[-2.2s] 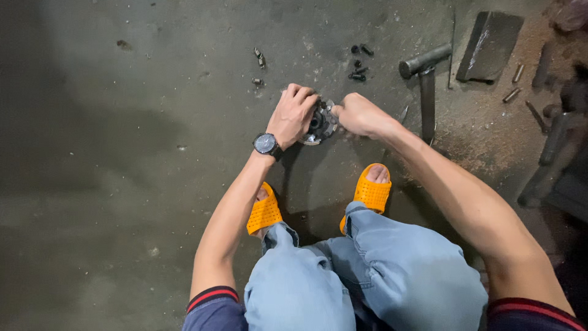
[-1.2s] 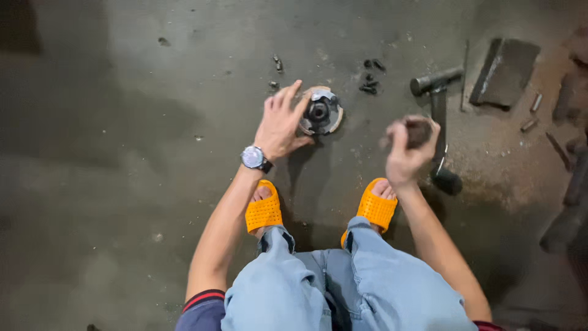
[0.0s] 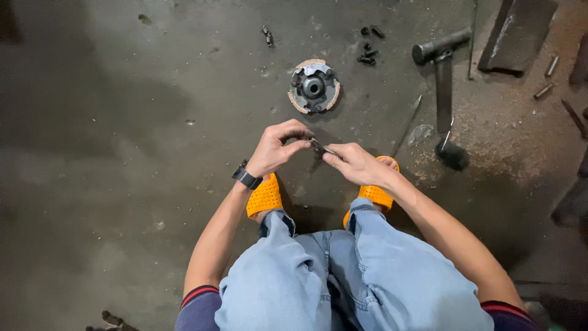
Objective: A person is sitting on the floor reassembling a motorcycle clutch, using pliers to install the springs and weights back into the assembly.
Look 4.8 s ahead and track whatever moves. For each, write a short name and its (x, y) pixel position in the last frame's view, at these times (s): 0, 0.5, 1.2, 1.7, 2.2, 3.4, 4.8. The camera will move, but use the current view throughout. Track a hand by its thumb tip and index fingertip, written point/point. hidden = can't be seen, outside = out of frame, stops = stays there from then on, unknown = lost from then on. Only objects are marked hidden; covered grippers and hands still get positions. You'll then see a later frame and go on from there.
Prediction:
metal pliers: (322, 149) (326, 149) (322, 150) (374, 62) (340, 110) (351, 116) (321, 121)
small metal spring: (309, 138) (308, 141) (306, 136) (304, 120) (320, 122) hidden hidden
small metal spring: (269, 40) (269, 40) (269, 40) (269, 40) (269, 40) (269, 40) (272, 86)
left hand: (311, 142)/(311, 137) (318, 148)/(319, 140) (310, 142)/(309, 133) (304, 128)/(304, 126) (323, 126)/(320, 122) (313, 101)/(311, 100) (273, 90)/(269, 80)
right hand: (325, 154)/(336, 165) (324, 157)/(336, 166) (324, 160)/(336, 169) (354, 67)/(347, 77) (322, 123)/(326, 119) (340, 125)/(336, 129) (324, 128)/(329, 141)

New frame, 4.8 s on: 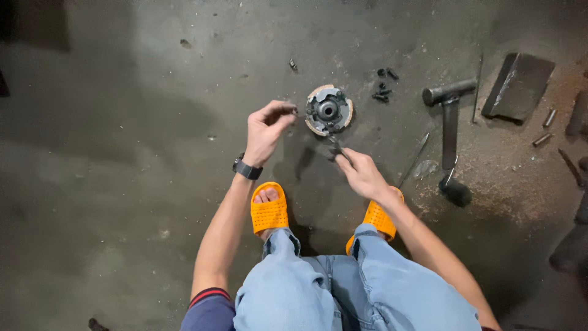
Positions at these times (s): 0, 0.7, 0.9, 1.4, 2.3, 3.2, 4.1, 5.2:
metal pliers: (337, 148) (336, 149) (337, 152) (335, 156) (354, 139) (366, 124) (364, 131) (343, 153)
small metal spring: (297, 113) (321, 137) (322, 142) (321, 142) (304, 125) (338, 143) hidden hidden
small metal spring: (293, 65) (293, 65) (293, 65) (293, 65) (293, 65) (293, 65) (293, 65) (333, 143)
left hand: (297, 117)/(295, 108) (328, 145)/(328, 137) (330, 148)/(330, 142) (330, 150)/(332, 141) (305, 126)/(304, 122) (340, 145)/(340, 142) (331, 115)/(331, 113) (338, 152)/(337, 141)
right hand: (339, 155)/(342, 168) (334, 154)/(347, 165) (331, 157)/(345, 168) (330, 161)/(343, 175) (348, 143)/(338, 148) (341, 139)/(347, 138) (353, 140)/(348, 144) (343, 160)/(356, 171)

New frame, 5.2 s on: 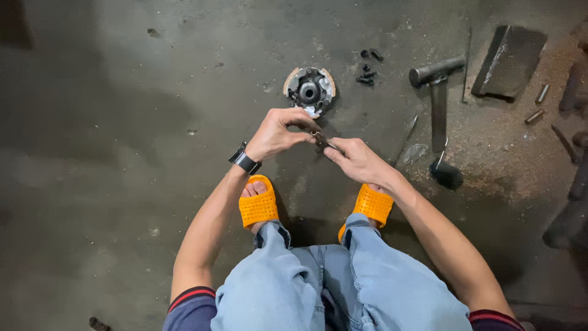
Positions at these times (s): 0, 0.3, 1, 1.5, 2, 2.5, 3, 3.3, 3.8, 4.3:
round metal clutch assembly: (310, 91) (310, 91) (310, 91) (310, 91) (306, 104) (309, 84) (311, 83) (310, 84) (307, 109) (313, 136)
metal pliers: (325, 143) (328, 141) (325, 149) (346, 115) (346, 116) (348, 127) (345, 138) (356, 123) (364, 115) (364, 115)
small metal spring: (313, 132) (312, 131) (310, 136) (289, 121) (281, 113) hidden hidden hidden hidden hidden
thin metal hook tool: (467, 64) (467, 64) (467, 64) (467, 64) (467, 64) (467, 64) (467, 64) (467, 64) (467, 64) (462, 76)
left hand: (320, 142)/(318, 130) (322, 141)/(321, 130) (320, 146)/(321, 135) (289, 123)/(287, 120) (282, 118)/(281, 118) (319, 97)/(314, 96) (316, 95)/(315, 96) (314, 103)/(304, 78) (316, 127)/(295, 88) (314, 157)/(306, 112)
right hand: (327, 149)/(341, 160) (327, 147)/(338, 156) (323, 152)/(334, 167) (345, 114)/(346, 128) (339, 122)/(330, 136) (341, 132)/(329, 141) (338, 143)/(330, 151) (354, 130)/(362, 123) (332, 101)/(331, 86) (464, 44)/(476, 46)

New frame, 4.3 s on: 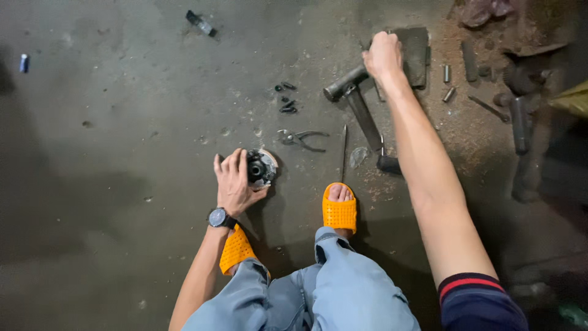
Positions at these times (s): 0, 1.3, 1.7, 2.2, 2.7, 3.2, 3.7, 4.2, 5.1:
round metal clutch assembly: (255, 170) (246, 178) (249, 176) (248, 175) (248, 175) (251, 173) (255, 171) (251, 176) (249, 174)
thin metal hook tool: (375, 78) (266, 165) (258, 169) (254, 169) (254, 173) (255, 181) (249, 178) (255, 172) (265, 163)
left hand: (267, 188)/(244, 151) (238, 193)/(223, 174) (246, 185)/(232, 167) (244, 183)/(231, 169) (243, 183)/(230, 167) (244, 182)/(233, 170) (251, 174)/(240, 168) (230, 175)/(232, 170) (249, 197)/(234, 180)
right hand: (363, 53)/(374, 52) (265, 169)/(273, 166) (262, 178)/(269, 174) (263, 170)/(271, 168) (259, 184)/(267, 182) (260, 193)/(260, 190) (253, 182)/(258, 182) (248, 154)/(257, 152) (264, 165)/(273, 160)

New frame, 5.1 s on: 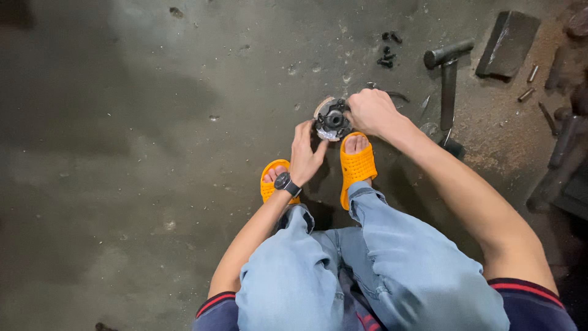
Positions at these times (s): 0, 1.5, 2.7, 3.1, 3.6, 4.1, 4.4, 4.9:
thin metal hook tool: (346, 112) hidden (350, 108) (343, 111) (339, 113) (331, 126) (330, 127) (332, 123)
left hand: (326, 142)/(315, 121) (324, 120)/(316, 110) (316, 142)/(313, 122) (323, 118)/(318, 98) (326, 124)/(319, 106) (326, 125)/(320, 106) (325, 122)/(319, 111) (327, 120)/(319, 109)
right hand: (350, 113)/(357, 111) (340, 128)/(342, 129) (353, 114)/(358, 113) (348, 111)/(353, 111) (348, 114)/(352, 113) (339, 136)/(337, 136) (337, 137)/(333, 137) (336, 127)/(338, 126)

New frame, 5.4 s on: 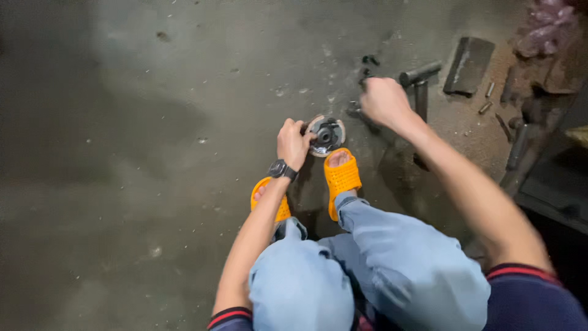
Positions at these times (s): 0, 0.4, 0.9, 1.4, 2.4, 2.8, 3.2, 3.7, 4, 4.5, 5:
round metal clutch assembly: (325, 135) (331, 131) (316, 97) (314, 92) (311, 89) (303, 83) (305, 82) (301, 78) (300, 75) (301, 73) (313, 87)
metal pliers: (361, 113) (361, 113) (373, 116) (370, 104) (369, 91) (360, 86) (346, 85) (357, 82) (359, 74) (343, 75) (339, 103)
thin metal hook tool: (360, 117) (395, 98) stops
left hand: (317, 136)/(304, 132) (326, 152)/(334, 110) (302, 125)/(287, 96) (324, 111)/(311, 70) (308, 99)/(321, 75) (323, 93)/(292, 62) (324, 89)/(294, 62) (276, 95)/(288, 52) (319, 89)/(293, 53) (320, 80)/(293, 52) (319, 108)/(309, 62)
right hand: (368, 95)/(370, 97) (394, 115)/(400, 102) (379, 133)/(382, 117) (372, 95)/(362, 96) (368, 80)/(360, 75) (368, 77)/(354, 75) (348, 79)/(340, 77) (364, 75)/(353, 73) (373, 66)/(355, 65) (342, 65)/(335, 73) (335, 103)/(336, 100)

